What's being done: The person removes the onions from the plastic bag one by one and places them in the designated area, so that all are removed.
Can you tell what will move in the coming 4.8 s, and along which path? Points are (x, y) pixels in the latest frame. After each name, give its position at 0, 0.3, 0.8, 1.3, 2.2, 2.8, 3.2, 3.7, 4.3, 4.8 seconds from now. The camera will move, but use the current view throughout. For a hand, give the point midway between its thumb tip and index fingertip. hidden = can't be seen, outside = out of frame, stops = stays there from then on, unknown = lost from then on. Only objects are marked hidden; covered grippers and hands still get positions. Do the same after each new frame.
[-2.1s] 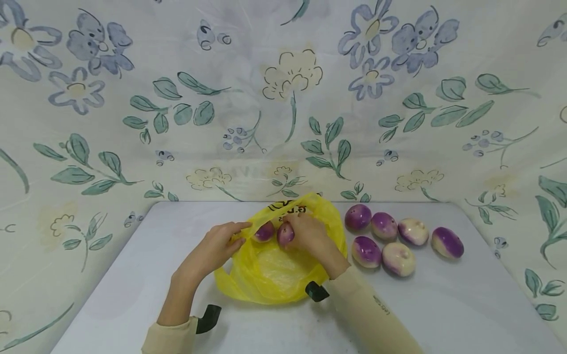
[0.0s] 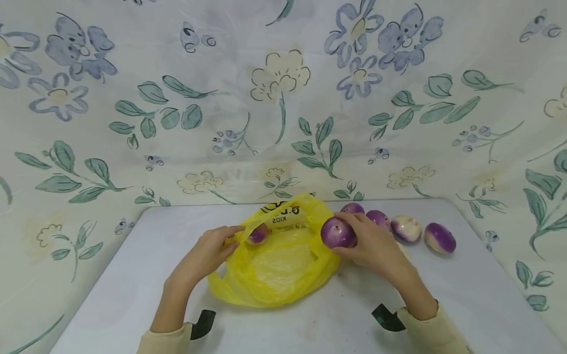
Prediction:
purple and white onion: (338, 234) (359, 233) (384, 233) (398, 233) (422, 242) (426, 252) (424, 256) stops
right hand: (319, 232) (341, 230) (366, 230) (377, 231) (399, 241) (407, 248) (402, 251) (403, 250) stops

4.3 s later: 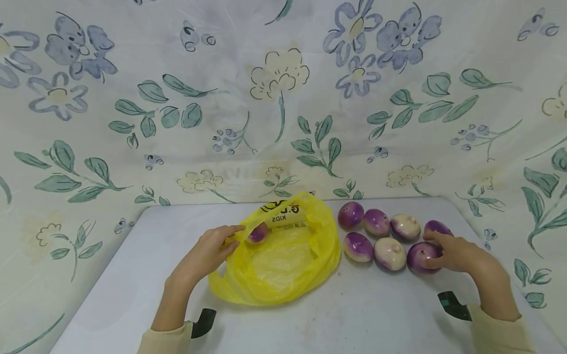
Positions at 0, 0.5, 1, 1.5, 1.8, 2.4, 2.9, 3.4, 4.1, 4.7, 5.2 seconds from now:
right hand: (406, 249) (405, 245) (404, 242) (394, 235) (388, 234) (375, 233) (368, 238) (357, 241) (339, 245) (316, 243) (301, 240)

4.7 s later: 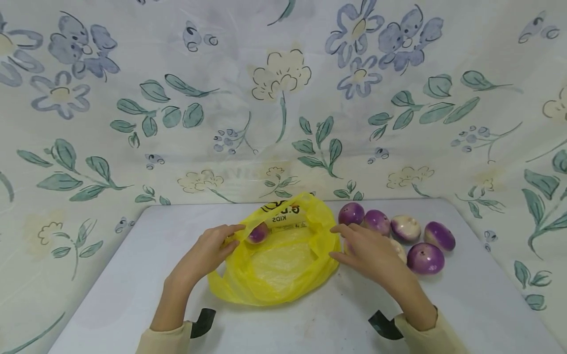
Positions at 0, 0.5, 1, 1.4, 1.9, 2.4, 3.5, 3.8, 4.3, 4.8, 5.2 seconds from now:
right hand: (316, 243) (301, 240) (289, 235) (282, 235) (274, 240) (262, 242) (241, 229) (240, 225) (241, 232) (241, 234) (245, 239)

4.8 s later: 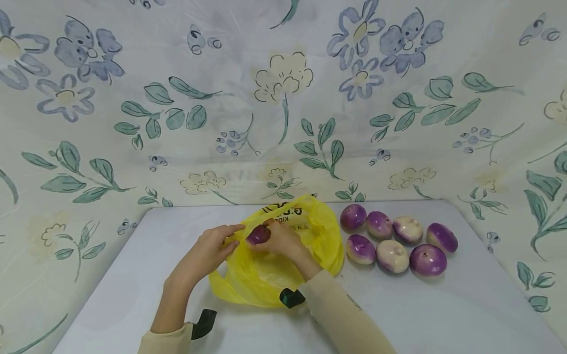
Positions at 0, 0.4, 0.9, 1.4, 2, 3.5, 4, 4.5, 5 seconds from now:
purple and white onion: (260, 236) (262, 241) (269, 246) (274, 243) (289, 240) (351, 240) (374, 237) (410, 241) (446, 247)
right hand: (244, 235) (247, 241) (254, 244) (260, 241) (274, 239) (334, 237) (356, 235) (389, 239) (428, 245)

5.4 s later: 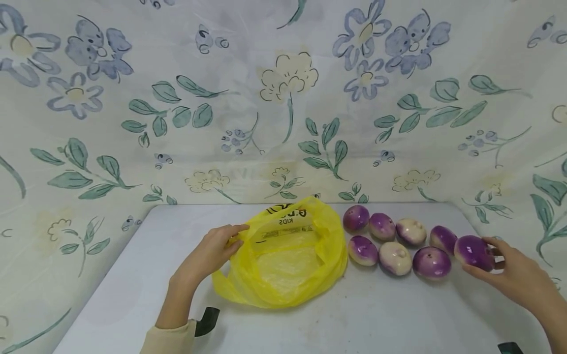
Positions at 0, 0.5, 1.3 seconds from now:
purple and white onion: (473, 254) (470, 264) (467, 267)
right hand: (456, 251) (452, 261) (451, 264)

